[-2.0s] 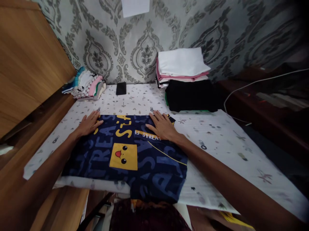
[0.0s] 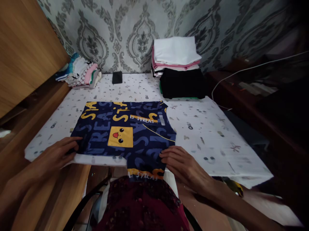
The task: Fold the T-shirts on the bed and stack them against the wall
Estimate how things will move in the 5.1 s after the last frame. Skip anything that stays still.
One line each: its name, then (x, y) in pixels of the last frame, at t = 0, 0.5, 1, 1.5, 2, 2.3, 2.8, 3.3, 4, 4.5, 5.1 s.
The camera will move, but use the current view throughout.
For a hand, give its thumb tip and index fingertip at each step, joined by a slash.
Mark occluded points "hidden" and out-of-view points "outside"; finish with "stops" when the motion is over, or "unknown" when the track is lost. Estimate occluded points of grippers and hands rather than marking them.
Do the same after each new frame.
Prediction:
navy T-shirt with yellow lettering: (126, 131) (124, 121) (123, 121) (124, 121) (125, 121) (123, 120) (126, 119) (127, 122) (127, 121) (128, 122) (126, 120)
right hand: (167, 163)/(160, 166) (159, 121)/(162, 126) (167, 134)/(163, 125) (167, 135)/(161, 131) (181, 131)/(177, 125) (172, 139)/(168, 132) (144, 126)/(141, 117) (140, 129)/(140, 117) (136, 113)/(139, 104) (138, 111)/(142, 103) (133, 111)/(134, 106)

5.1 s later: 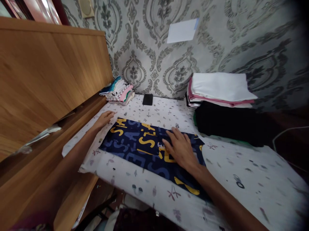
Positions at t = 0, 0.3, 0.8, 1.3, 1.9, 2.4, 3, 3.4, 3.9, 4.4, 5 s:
navy T-shirt with yellow lettering: (152, 146) (152, 149) (153, 148) (157, 150) (168, 155) (170, 155) (168, 153) stops
left hand: (115, 114)/(117, 114) (119, 118)/(117, 119) (121, 121)/(119, 120) (126, 116)/(125, 113) (156, 125)/(158, 123) (159, 126)/(160, 126) (149, 155)/(151, 144) (151, 159)/(155, 146) (139, 140)/(146, 137) (141, 132)/(142, 124) (141, 149)/(140, 137)
right hand: (162, 139)/(163, 133) (118, 151)/(119, 149) (100, 147)/(100, 142) (114, 143)/(110, 141) (149, 164)/(148, 155) (156, 168)/(156, 158) (163, 153)/(161, 149) (161, 128)/(159, 129) (145, 134)/(144, 127) (140, 139)/(146, 129) (140, 134)/(142, 127)

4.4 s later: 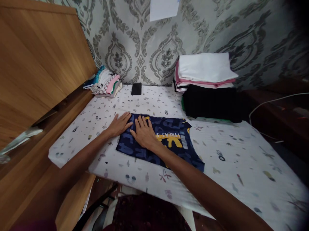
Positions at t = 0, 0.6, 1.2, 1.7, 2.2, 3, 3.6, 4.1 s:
navy T-shirt with yellow lettering: (158, 140) (158, 139) (159, 142) (163, 143) (190, 150) (193, 153) (182, 147) (180, 148)
left hand: (131, 123)/(132, 115) (132, 139)/(131, 128) (128, 118)/(124, 120) unknown
right hand: (131, 130)/(135, 119) (130, 125)/(132, 117) (111, 158)/(114, 146) (124, 147)/(119, 146) (185, 159)/(186, 166) (210, 165)/(205, 163) (169, 127)/(167, 121) (176, 127)/(173, 120)

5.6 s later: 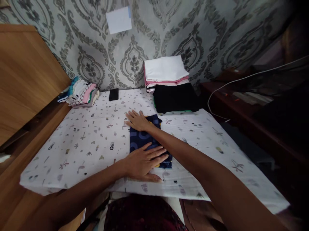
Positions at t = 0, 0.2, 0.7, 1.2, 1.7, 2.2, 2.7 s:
navy T-shirt with yellow lettering: (148, 141) (151, 143) (151, 144) (145, 143) (182, 97) (180, 93) (179, 93)
left hand: (164, 183)/(170, 156) (151, 162)/(154, 146) (136, 153)/(131, 150) (128, 138)/(126, 136) (160, 94)/(157, 91) (160, 92)/(159, 87) (118, 102)/(117, 99)
right hand: (125, 121)/(126, 115) (135, 115)/(134, 111) (147, 121)/(147, 118) (157, 126)/(161, 128) (199, 93)/(197, 94) (192, 90)/(194, 85) (168, 97)/(168, 92)

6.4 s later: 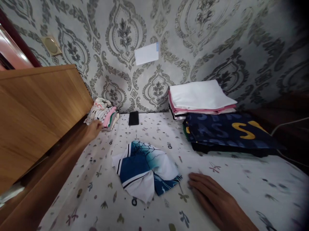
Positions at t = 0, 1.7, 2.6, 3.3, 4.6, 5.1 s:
teal and white spider T-shirt: (145, 169) outside (159, 190) (140, 178) (154, 196) (154, 192)
left hand: (101, 125)/(103, 126) (115, 151)/(107, 151) (91, 167)/(87, 168) outside (95, 182)/(94, 178) (138, 155)/(135, 143)
right hand: (195, 192)/(186, 183) (206, 188)/(212, 191) (171, 126)/(174, 131) (178, 172)/(180, 167) outside (160, 165)/(158, 153)

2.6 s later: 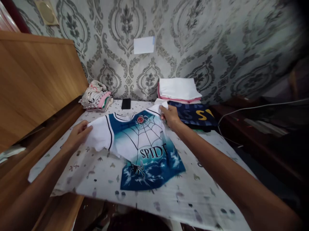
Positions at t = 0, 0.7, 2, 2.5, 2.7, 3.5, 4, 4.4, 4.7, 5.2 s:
teal and white spider T-shirt: (142, 146) (130, 143) (138, 152) (138, 155) (137, 155) (141, 156) stops
left hand: (95, 127)/(90, 130) (119, 172)/(127, 172) (94, 144)/(93, 142) (129, 129)/(127, 122) (128, 122)/(127, 120) (134, 111)/(133, 110) (129, 109)/(131, 110) (131, 112)/(136, 111) (130, 111)/(137, 112) (130, 109)/(139, 112)
right hand: (157, 106)/(158, 110) (157, 139)/(159, 137) (131, 180)/(127, 174) (145, 136)/(144, 129) (160, 133)/(159, 130) (178, 138)/(177, 138) (147, 117)/(145, 115) stops

